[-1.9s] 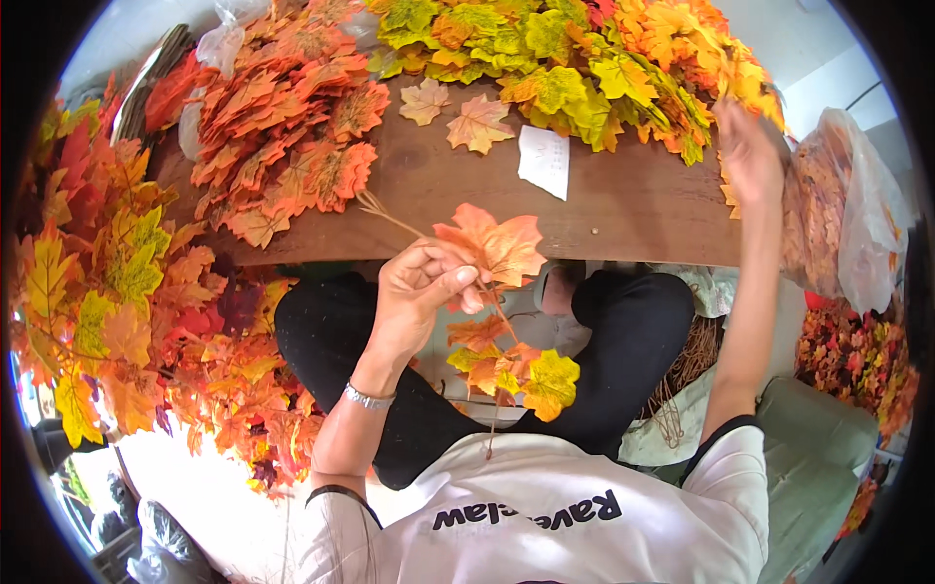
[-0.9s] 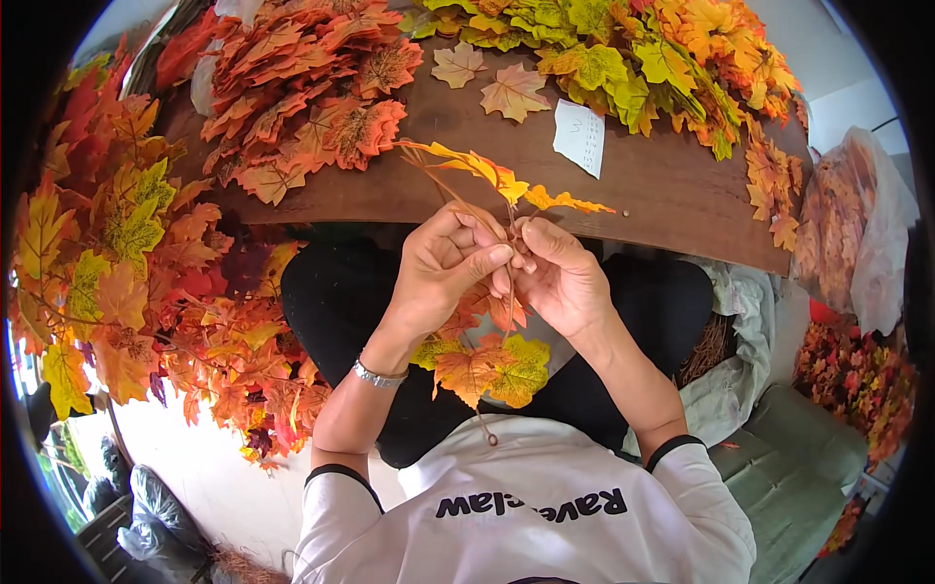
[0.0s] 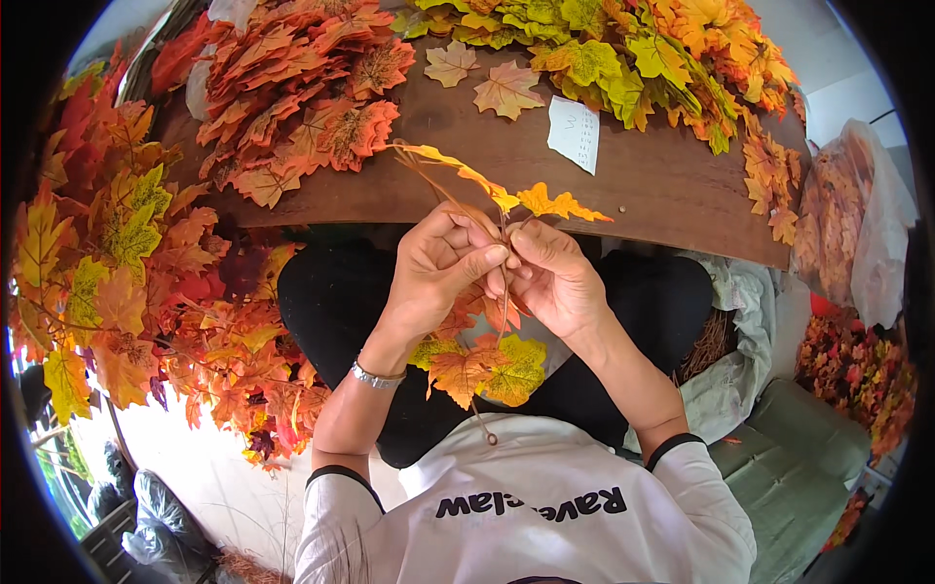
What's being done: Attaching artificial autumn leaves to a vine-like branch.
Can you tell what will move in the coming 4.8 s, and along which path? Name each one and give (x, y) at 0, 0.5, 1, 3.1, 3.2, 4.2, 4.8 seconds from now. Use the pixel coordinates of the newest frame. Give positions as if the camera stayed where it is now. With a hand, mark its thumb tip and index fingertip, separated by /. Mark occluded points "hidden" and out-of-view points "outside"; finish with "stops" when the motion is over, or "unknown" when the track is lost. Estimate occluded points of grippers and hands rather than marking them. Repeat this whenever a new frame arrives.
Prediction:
brown vine branch with autumn leaves: (501, 299) (476, 307) (467, 315) (482, 276) (482, 276) (487, 282) (494, 281)
yellow-orange leaf sprig: (508, 194) (512, 199) (496, 234) (563, 289) (563, 289) (540, 307) (528, 307)
pale peach leaf sprig: (485, 79) (485, 79) (485, 79) (505, 214) (505, 214) (500, 204) (500, 187)
left hand: (500, 250)/(489, 240) (497, 237)/(502, 234) (456, 243)/(458, 218) (511, 291)/(534, 274) (512, 291)/(534, 274) (499, 275)/(504, 262) (504, 268)/(509, 243)
right hand: (532, 234)/(525, 253) (524, 250)/(518, 244) (525, 257)/(514, 228) (563, 241)/(513, 235) (564, 241)/(514, 236) (536, 246)/(532, 256) (531, 254)/(512, 226)

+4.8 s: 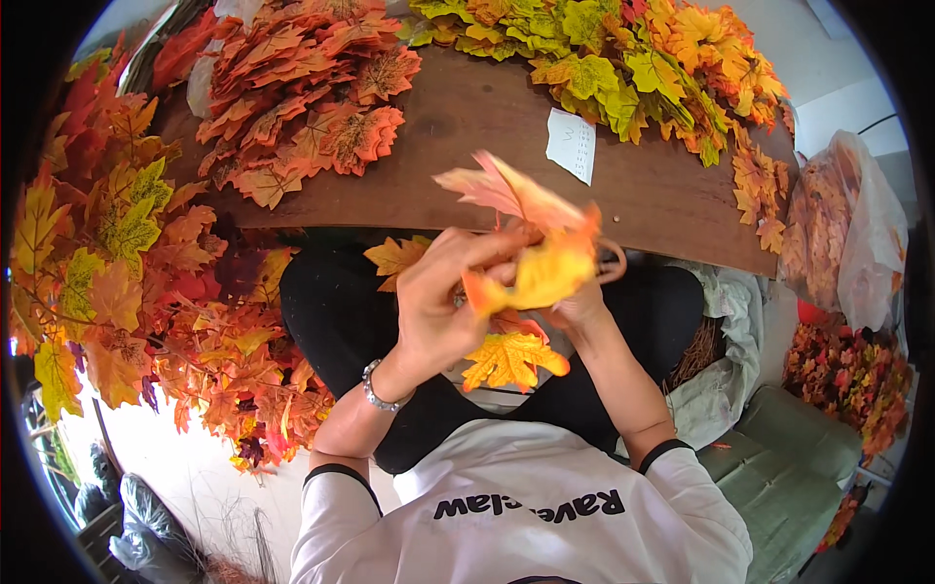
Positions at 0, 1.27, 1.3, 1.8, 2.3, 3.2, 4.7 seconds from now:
brown vine branch with autumn leaves: (497, 285) (559, 308) (558, 308) (352, 461) (382, 451) (456, 391) (445, 377)
yellow-orange leaf sprig: (529, 310) (561, 349) (561, 355) (292, 467) hidden hidden hidden
left hand: (506, 272)/(513, 247) (528, 335)/(539, 289) (525, 342)/(541, 309) (281, 467)/(305, 409) (377, 362)/(385, 322) (513, 329)/(536, 327) (518, 324)/(522, 314)
right hand: (533, 259)/(514, 232) (583, 253)/(570, 248) (586, 252)/(574, 246) (536, 360)/(530, 347) (462, 359)/(461, 346) (543, 298)/(539, 284) (517, 88)/(526, 110)

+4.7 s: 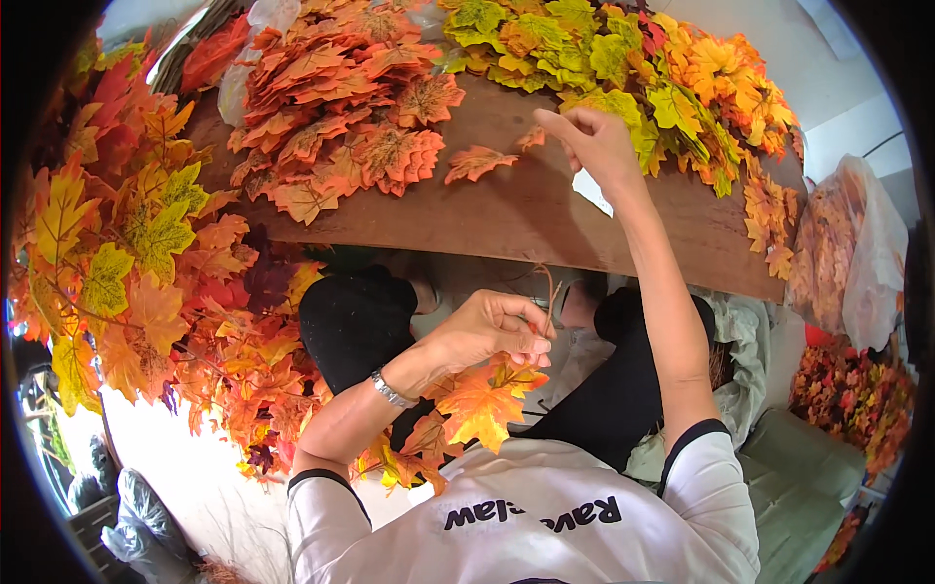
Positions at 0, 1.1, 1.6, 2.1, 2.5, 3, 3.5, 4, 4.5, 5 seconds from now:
brown vine branch with autumn leaves: (475, 394) (474, 381) (485, 377) (486, 377) (483, 378) (479, 368) (468, 374) (483, 370) (506, 370) (506, 362)
salmon-orange leaf sprig: (494, 156) (543, 121) (571, 242) (558, 241) (567, 251) (558, 263) (532, 259) (558, 297) (583, 309) (593, 310)
left hand: (547, 346)/(549, 337) (521, 297)/(525, 287) (528, 297)/(522, 282) (530, 296)/(522, 286) (528, 297)/(523, 280) (538, 297)/(537, 279) (502, 262)/(505, 258) (521, 298)/(523, 299) (539, 308)/(541, 307) (553, 314)/(555, 310)
right hand: (551, 123)/(558, 144) (538, 158)/(533, 158) (566, 279)/(547, 266) (558, 278)/(543, 270) (554, 290)/(545, 274) (552, 289)/(533, 258) (532, 311)/(509, 282) (559, 311)/(549, 288) (689, 76)/(689, 76) (635, 18)/(635, 18)

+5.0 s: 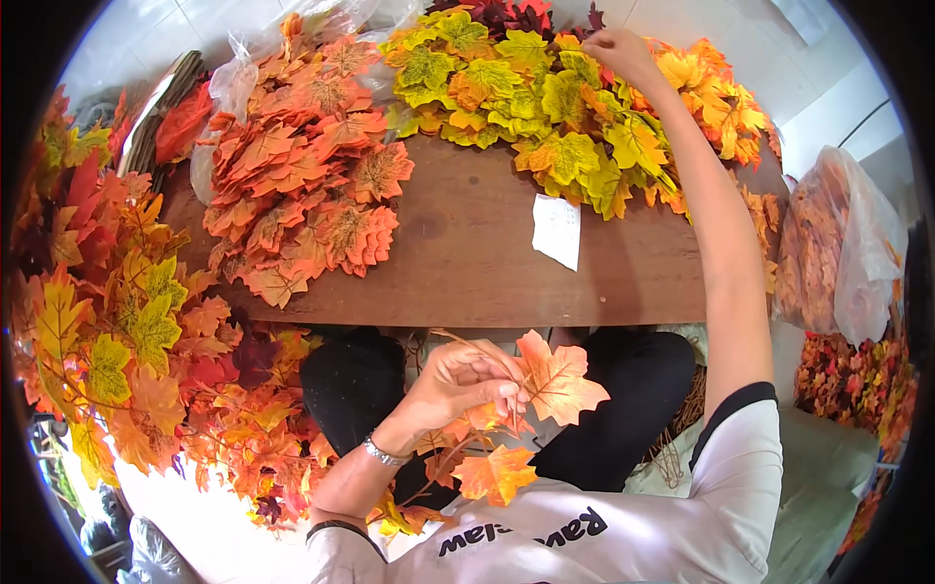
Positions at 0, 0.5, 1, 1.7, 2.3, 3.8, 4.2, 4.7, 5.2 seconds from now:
brown vine branch with autumn leaves: (470, 435) (474, 414) (480, 415) (485, 430) (466, 434) (465, 435) (465, 434) (465, 431) (466, 441)
salmon-orange leaf sprig: (552, 380) (543, 373) (548, 374) (549, 377) (535, 361) hidden hidden hidden hidden
red and maroon leaf sprig: hidden (613, 50) (617, 44) (628, 269) (674, 224) (486, 304) (490, 298) (514, 324) (507, 330)
left hand: (513, 387)/(515, 383) (501, 386)/(505, 382) (507, 382)/(508, 382) (512, 382)/(510, 376) (505, 363)/(504, 356) (497, 370)/(497, 360) (499, 366)/(497, 354) (497, 368)/(501, 357) (466, 360)/(477, 338)
right hand: (586, 47)/(588, 46) (626, 48)/(635, 44) (639, 36)/(640, 35) (650, 280)/(655, 272) (697, 270)/(689, 264) (527, 346)/(522, 357) (521, 353)/(519, 362) (516, 374)/(512, 373) (515, 383)/(489, 381)

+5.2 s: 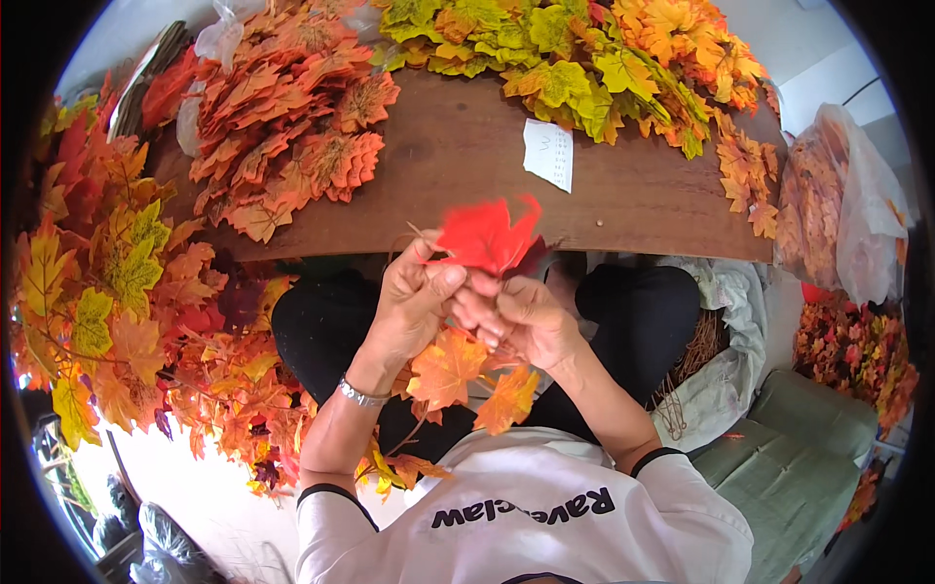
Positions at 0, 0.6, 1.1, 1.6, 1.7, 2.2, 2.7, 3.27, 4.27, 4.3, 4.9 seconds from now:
brown vine branch with autumn leaves: (456, 365) (474, 375) (472, 374) (473, 371) (472, 372) (464, 376) (464, 377) (466, 377) (455, 370) (455, 370) (403, 416)
red and maroon leaf sprig: (497, 238) (543, 257) (526, 251) (490, 250) (491, 242) hidden hidden hidden (464, 320) (467, 320) (389, 417)
yellow-green leaf sprig: (628, 76) (625, 69) (645, 59) (481, 214) (477, 214) (464, 214) (490, 228) (485, 224) (510, 262) (514, 264) (436, 461)
left hand: (453, 272)/(465, 250) (490, 304)/(492, 294) (493, 293)/(489, 287) (491, 278)/(490, 269) (486, 276)/(489, 271) (481, 275)/(483, 272) (485, 281)/(482, 273) (484, 281)/(478, 273) (428, 257)/(451, 241) (436, 257)/(457, 244) (420, 379)/(443, 375)
right hand: (507, 298)/(480, 298) (625, 41)/(631, 40) (672, 40)/(669, 42) (507, 247)/(502, 244) (515, 252)/(504, 261) (510, 247)/(496, 259) (510, 255)/(502, 271) (502, 275)/(490, 273) (515, 296)/(498, 270) (516, 299)/(498, 271) (428, 472)/(383, 426)

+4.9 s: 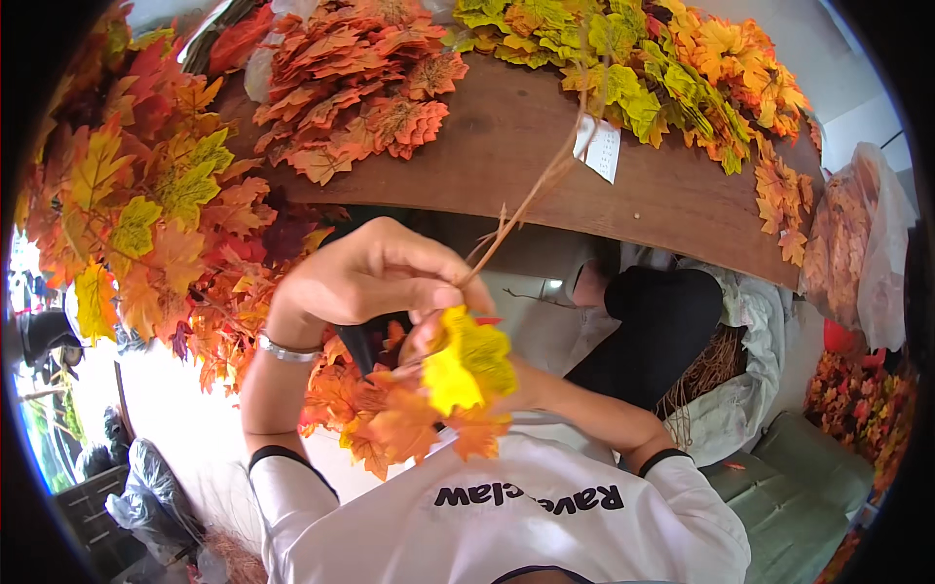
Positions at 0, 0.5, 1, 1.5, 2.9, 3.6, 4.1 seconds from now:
brown vine branch with autumn leaves: (431, 350) (419, 389) (499, 385) (484, 370) (521, 311) (513, 313) (507, 309)
red and maroon leaf sprig: (415, 356) (343, 419) (418, 388) (414, 397) (463, 341) (454, 350) (469, 340)
yellow-green leaf sprig: (467, 362) (431, 404) (516, 395) (492, 377) (560, 293) (553, 297) (535, 292)
coral leaf sprig with speckled center: hidden hidden hidden hidden (558, 172) (548, 187) (551, 200)
left hand: (459, 302)/(480, 307) (446, 378)/(446, 367) (538, 359)/(543, 354) (528, 357)/(534, 356) (542, 231)/(528, 213) (531, 228)/(518, 215) (513, 209)/(537, 196)
right hand: (440, 421)/(406, 366) (437, 406)/(412, 390) (502, 38)/(505, 65) outside/(389, 0) (580, 209)/(551, 224) (556, 225)/(537, 218) (555, 238)/(537, 211)

